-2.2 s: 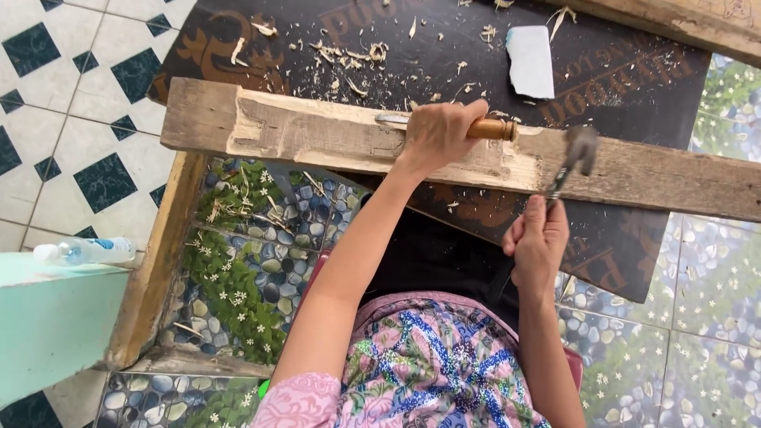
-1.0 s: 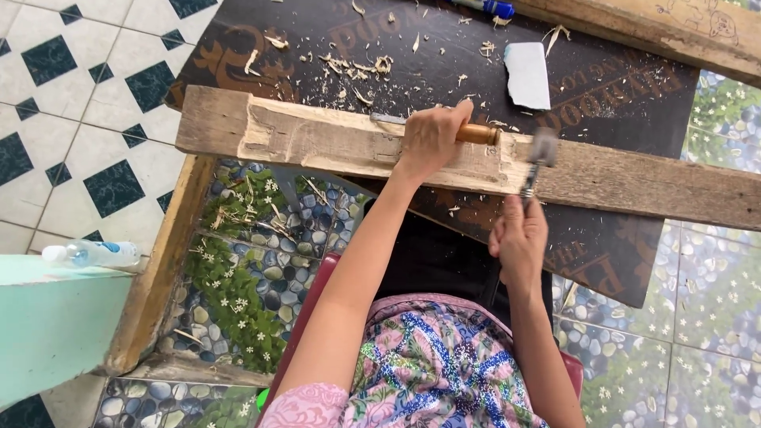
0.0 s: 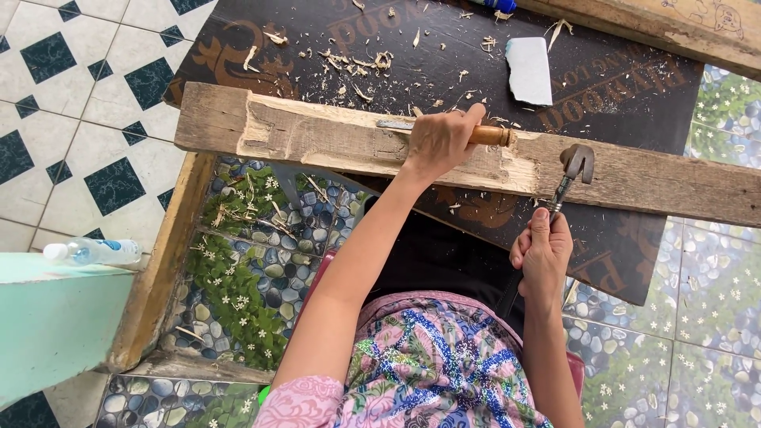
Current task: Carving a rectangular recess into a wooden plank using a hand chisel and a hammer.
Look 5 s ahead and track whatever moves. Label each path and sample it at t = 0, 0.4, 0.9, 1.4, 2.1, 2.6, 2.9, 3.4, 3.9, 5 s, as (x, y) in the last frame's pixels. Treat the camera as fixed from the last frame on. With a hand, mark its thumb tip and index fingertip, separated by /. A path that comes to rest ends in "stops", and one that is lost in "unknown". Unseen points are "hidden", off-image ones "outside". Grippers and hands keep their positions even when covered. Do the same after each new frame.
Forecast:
claw hammer with black grip: (548, 221) (525, 216) (502, 214) (525, 221) (503, 213) (517, 215) (500, 215) (514, 222) (512, 222) (544, 209)
left hand: (481, 137)/(473, 131) (481, 139)/(473, 132) (477, 142)/(467, 135) (475, 153)/(466, 144) (469, 146)/(462, 140) (464, 141)/(459, 137) (469, 146)/(463, 145) (469, 145)/(465, 142) (473, 150)/(468, 147) (476, 144)/(461, 143)
right hand: (545, 209)/(531, 224) (530, 205)/(507, 215) (502, 201)/(487, 219) (530, 209)/(508, 224) (503, 200)/(487, 218) (519, 203)/(499, 218) (500, 201)/(485, 220) (516, 207)/(499, 225) (516, 206)/(498, 223) (539, 210)/(530, 210)

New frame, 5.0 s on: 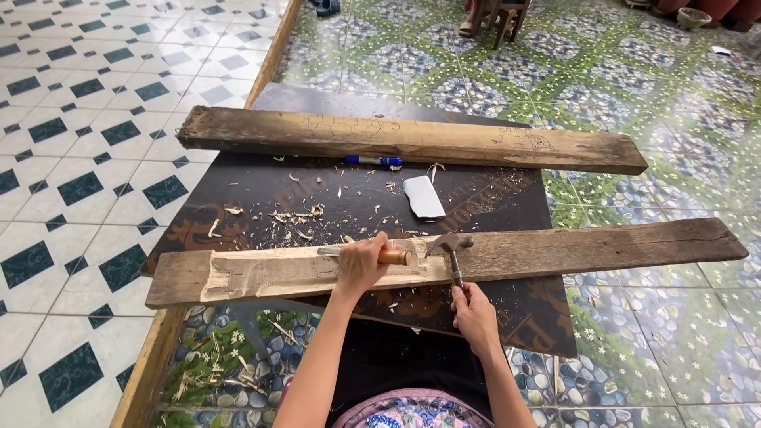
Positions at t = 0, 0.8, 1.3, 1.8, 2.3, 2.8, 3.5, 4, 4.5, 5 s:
wood-handled chisel: (366, 253) (440, 296) (460, 291) (465, 293) (465, 294) (463, 295) (435, 260) (402, 254) (399, 249) (398, 245)
left hand: (396, 251)/(384, 252) (475, 310)/(463, 293) (469, 381)/(479, 361) (403, 427)/outside (494, 335)/(494, 342) (502, 336)/(500, 309) (461, 275)/(464, 259) (425, 260)/(418, 251) (420, 251)/(412, 250) (418, 248)/(411, 247)
right hand: (456, 289)/(451, 292) (440, 287)/(450, 259) (440, 299)/(443, 294) (446, 290)/(446, 294) (448, 288)/(447, 294) (443, 286)/(442, 292) (434, 287)/(447, 280) (436, 290)/(449, 272) (436, 292)/(452, 273) (470, 283)/(474, 268)

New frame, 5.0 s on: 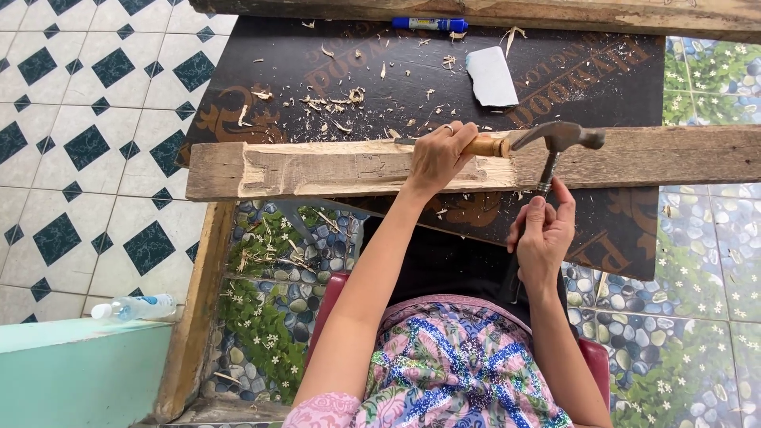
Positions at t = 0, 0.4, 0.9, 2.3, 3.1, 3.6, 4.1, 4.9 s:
claw hammer with black grip: (536, 203) (532, 208) (513, 212) (539, 212) (501, 208) (499, 205) (506, 211) (509, 210)
right hand: (543, 198)/(551, 178) (539, 200)/(544, 173) (518, 197)/(520, 174) (535, 199)/(518, 208) (506, 192)/(492, 204) (496, 198)/(486, 204) (510, 197)/(494, 209) (511, 192)/(497, 206)

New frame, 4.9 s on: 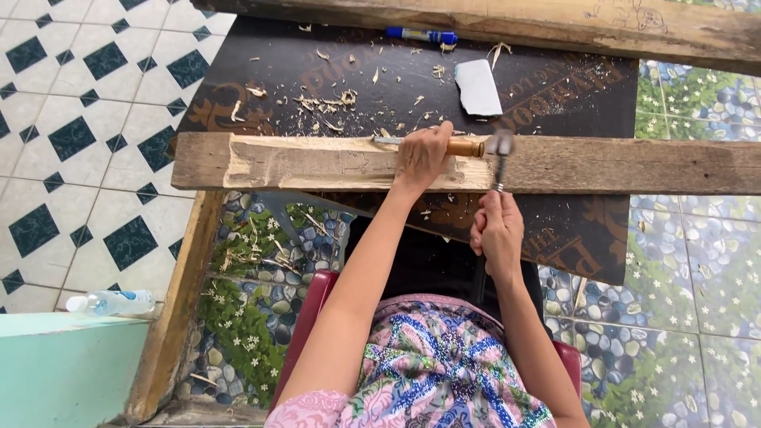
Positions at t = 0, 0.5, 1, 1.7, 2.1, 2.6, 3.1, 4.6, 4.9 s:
wood-handled chisel: (430, 144) (434, 146) (429, 142) (422, 141) (424, 140) (425, 144) (422, 140) (415, 134) (411, 130)
claw hammer with black grip: (492, 208) (512, 215) (497, 209) (480, 210) (484, 207) (513, 214) (479, 213) (486, 202) (484, 199)
left hand: (452, 148)/(445, 143) (454, 152)/(449, 146) (449, 150)/(446, 143) (447, 142)/(442, 143) (448, 133)/(438, 140) (454, 137)/(440, 142) (449, 137)/(437, 140) (439, 133)/(427, 136) (437, 133)/(425, 135)
right hand: (495, 191)/(482, 204) (517, 198)/(499, 206) (503, 195)/(488, 204) (489, 192)/(475, 203) (484, 188)/(472, 201) (518, 196)/(500, 207) (481, 195)/(469, 209) (485, 190)/(471, 201) (481, 187)/(468, 199)

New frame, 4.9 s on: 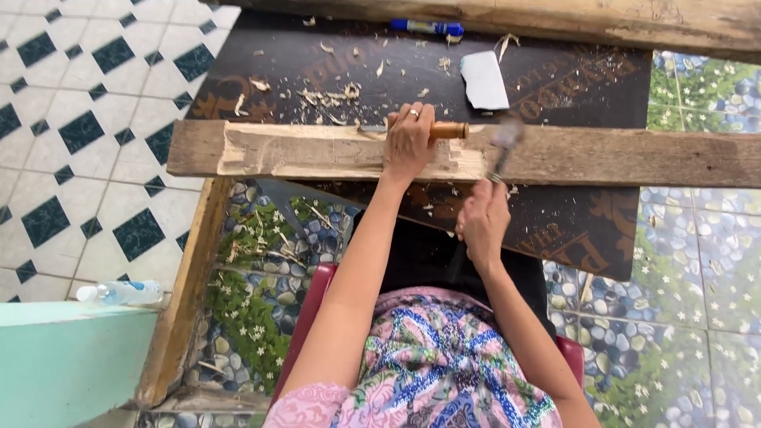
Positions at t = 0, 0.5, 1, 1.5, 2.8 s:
wood-handled chisel: (414, 128) (408, 130) (402, 133) (401, 133) (401, 140)
claw hammer with black grip: (486, 197) (480, 194) (468, 188) (496, 188) (515, 203)
left hand: (440, 130)/(428, 133) (428, 129)/(424, 130) (423, 137)/(418, 129) (435, 131)/(415, 133) (425, 150)/(414, 140)
right hand: (483, 185)/(470, 198) (481, 175)/(465, 184) (467, 172)/(455, 186) (496, 173)/(483, 184) (515, 186)/(498, 199)

